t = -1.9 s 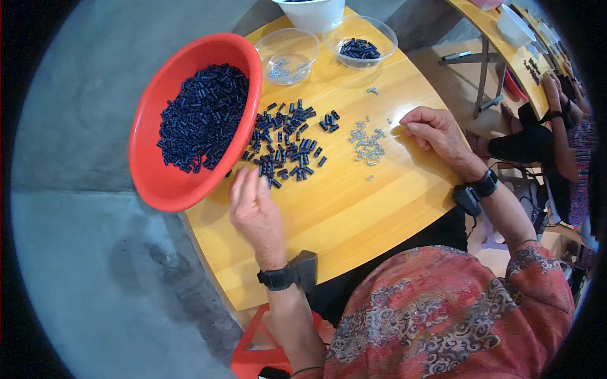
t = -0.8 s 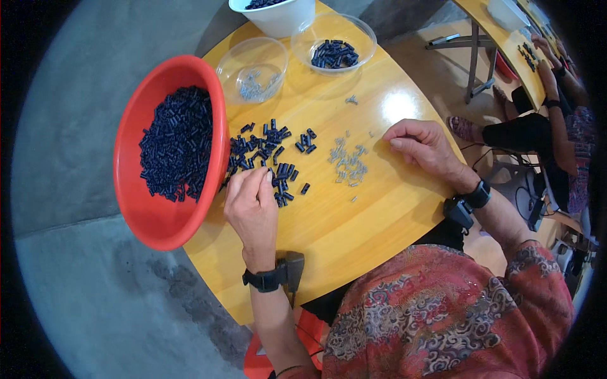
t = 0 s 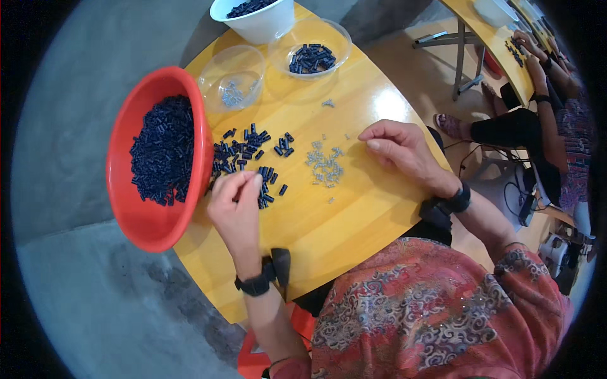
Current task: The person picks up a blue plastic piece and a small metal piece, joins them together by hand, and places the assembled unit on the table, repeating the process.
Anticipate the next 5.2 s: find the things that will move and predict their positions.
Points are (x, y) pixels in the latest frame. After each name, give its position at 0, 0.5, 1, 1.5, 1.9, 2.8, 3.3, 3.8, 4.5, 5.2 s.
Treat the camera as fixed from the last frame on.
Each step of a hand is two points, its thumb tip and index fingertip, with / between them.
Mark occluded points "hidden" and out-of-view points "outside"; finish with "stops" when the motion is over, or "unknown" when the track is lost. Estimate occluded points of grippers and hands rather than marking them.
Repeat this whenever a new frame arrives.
dark blue plastic tube: (283, 189) (283, 189) (282, 189) (307, 197) (310, 196) (310, 199) (317, 202) (320, 204) (325, 206) (324, 207)
small dark plastic plug: (258, 171) (328, 192) (352, 157) (359, 135) (356, 137) (350, 141) stops
small metal spring: (347, 136) (347, 136) (347, 136) (347, 136) (346, 139) (340, 175) (315, 205) (319, 206) (324, 208) (319, 204)
left hand: (257, 180)/(255, 176) (323, 204)/(327, 196) (282, 192)/(278, 187) (305, 199)/(301, 192) (309, 200)/(307, 191) (311, 201)/(309, 191) (318, 203)/(317, 195) (322, 205)/(322, 199) (322, 205)/(322, 200) (324, 208)/(323, 204)
right hand: (370, 150)/(363, 147) (332, 196)/(330, 195) (356, 162)/(358, 156) (364, 140)/(366, 135) (354, 139)/(357, 132) (351, 165)/(343, 165) (323, 195)/(321, 195) (332, 207)/(330, 201) (331, 196)/(326, 199) (327, 202)/(327, 206)

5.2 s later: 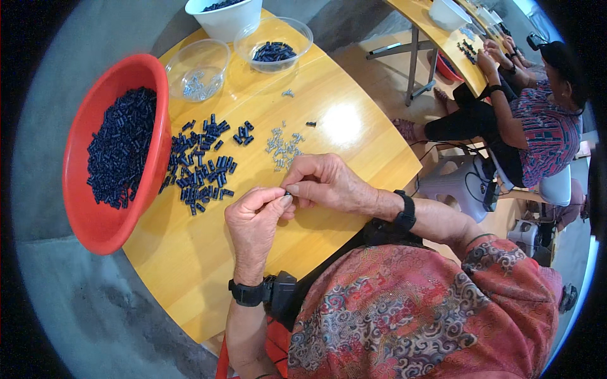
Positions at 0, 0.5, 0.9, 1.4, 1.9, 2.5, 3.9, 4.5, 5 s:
small dark plastic plug: (311, 124) (311, 124) (311, 124) (290, 127) (288, 150) (287, 184) hidden hidden (283, 187)
left hand: (286, 198)/(285, 194) (278, 192)/(276, 186) (278, 190)/(277, 182) (275, 191)/(275, 183) (279, 191)/(278, 183) (283, 193)/(282, 187) (279, 193)/(280, 185) (279, 194)/(281, 187) (274, 193)/(279, 187)
right hand: (289, 189)/(290, 194) (312, 138)/(310, 134) (318, 120)/(317, 118) (300, 126)/(299, 122) (301, 152)/(299, 151) (291, 180)/(288, 183) (289, 184)/(288, 179) (287, 188)/(292, 185) (288, 178)/(288, 184)

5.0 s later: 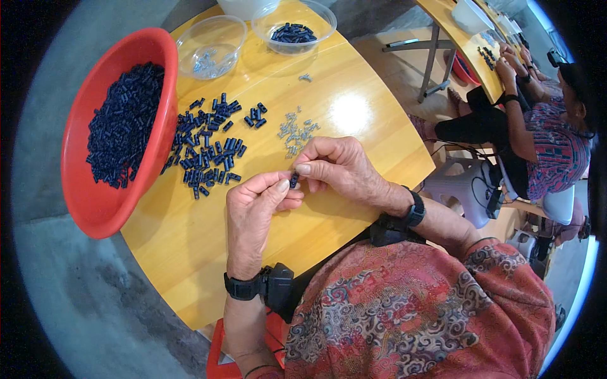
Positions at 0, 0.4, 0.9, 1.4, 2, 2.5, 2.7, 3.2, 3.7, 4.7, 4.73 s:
dark blue plastic tube: (293, 183) (294, 177) hidden hidden hidden (298, 111) (306, 24) hidden hidden hidden hidden
dark blue plastic tube: hidden hidden hidden hidden hidden hidden hidden hidden (212, 174) (292, 181) (292, 181)
left hand: (284, 181)/(289, 174) (292, 184)/(292, 177) (299, 189)/(298, 183) (302, 185)/(307, 185) (301, 193)/(306, 192) (259, 169)/(263, 164) (208, 164)/(208, 156) (202, 180)/(198, 172) (211, 183)/(206, 175) (287, 182)/(289, 172) (287, 182)/(290, 173)
right hand: (301, 167)/(300, 172) (305, 180)/(304, 168) (316, 193)/(317, 182) (311, 190)/(319, 176) (314, 199)/(323, 187) (305, 119)/(295, 102) (310, 33)/(303, 15) (339, 151)/(330, 143) (313, 181)/(308, 175) (315, 168)/(311, 170) (316, 168)/(310, 170)

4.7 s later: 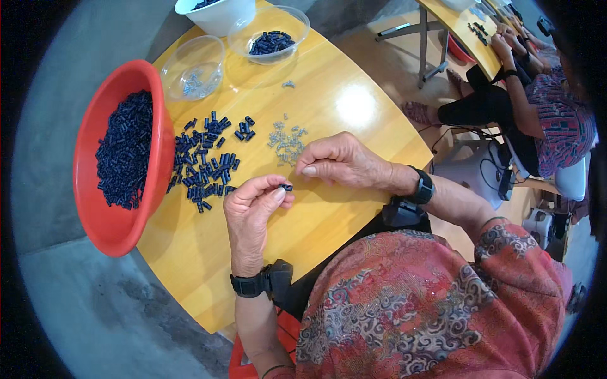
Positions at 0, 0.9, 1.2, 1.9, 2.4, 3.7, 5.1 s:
dark blue plastic tube: (285, 188) (294, 181) (294, 182) (297, 188) (288, 182) (270, 175) (271, 178)
left hand: (280, 190)/(282, 180) (289, 185)/(290, 175) (290, 187)/(290, 178) (293, 193)/(295, 185) (281, 187)/(283, 178) (267, 178)/(264, 169) (267, 185)/(272, 178)
right hand: (306, 173)/(302, 175) (304, 172)/(290, 165) (302, 177)/(288, 167) (302, 186)/(291, 178) (290, 174)/(274, 168) (278, 174)/(277, 168) (288, 177)/(276, 171)

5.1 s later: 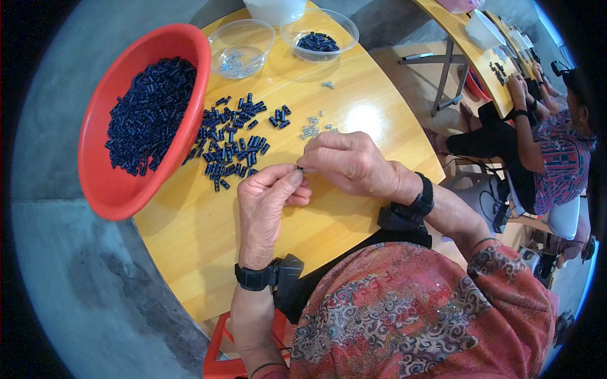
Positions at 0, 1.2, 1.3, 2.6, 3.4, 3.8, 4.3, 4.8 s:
dark blue plastic tube: (300, 169) (304, 170) (304, 170) (250, 160) (324, 188) (333, 194) (338, 201) (338, 201)
small metal spring: hidden (305, 168) (305, 168) (250, 159) hidden hidden hidden hidden
small dark plastic plug: hidden hidden hidden hidden (274, 150) (272, 153) (254, 173) (267, 165)
left hand: (296, 174)/(300, 168) (301, 175)/(303, 169) (301, 175)/(303, 169) (248, 167)/(249, 158) (318, 192)/(318, 189) (328, 196)/(327, 192) (332, 201)/(330, 199) (334, 202)/(331, 199)
right hand: (318, 170)/(309, 161) (308, 161)/(307, 166) (308, 161)/(307, 166) (302, 138)/(299, 131) (283, 152)/(282, 147) (281, 153)/(277, 148) (269, 176)/(261, 166) (267, 168)/(256, 164)

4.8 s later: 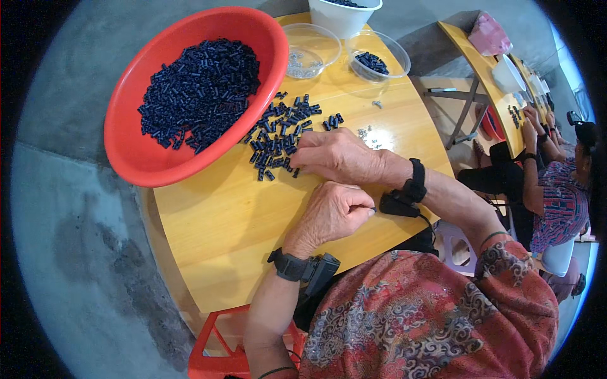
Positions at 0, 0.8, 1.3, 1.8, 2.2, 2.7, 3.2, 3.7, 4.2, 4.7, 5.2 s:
dark blue plastic tube: (373, 209) (354, 180) (348, 175) (351, 176) (352, 175) (353, 171) (347, 168) (343, 166) (341, 164) (338, 163) (336, 166)
small dark plastic plug: (317, 164) (346, 155) (360, 167) (359, 174) (369, 169) (360, 165) (352, 161) (348, 159) (343, 158) (339, 158) (337, 162)
left hand: (369, 210)/(367, 207) (351, 185)/(354, 182) (344, 178)/(347, 174) (348, 179)/(351, 176) (348, 179)/(351, 175) (348, 177)/(350, 171) (342, 173)/(343, 168) (340, 171)/(340, 165) (339, 170)/(337, 163) (336, 168)/(335, 164) (333, 172)/(333, 166)
right hand: (312, 167)/(303, 161) (349, 149)/(343, 155) (363, 154)/(352, 165) (366, 159)/(356, 170) (373, 160)/(366, 168) (367, 158)/(357, 160) (359, 155)/(350, 155) (353, 155)/(345, 155) (348, 156)/(346, 153) (344, 157)/(346, 153) (342, 162)/(342, 159)

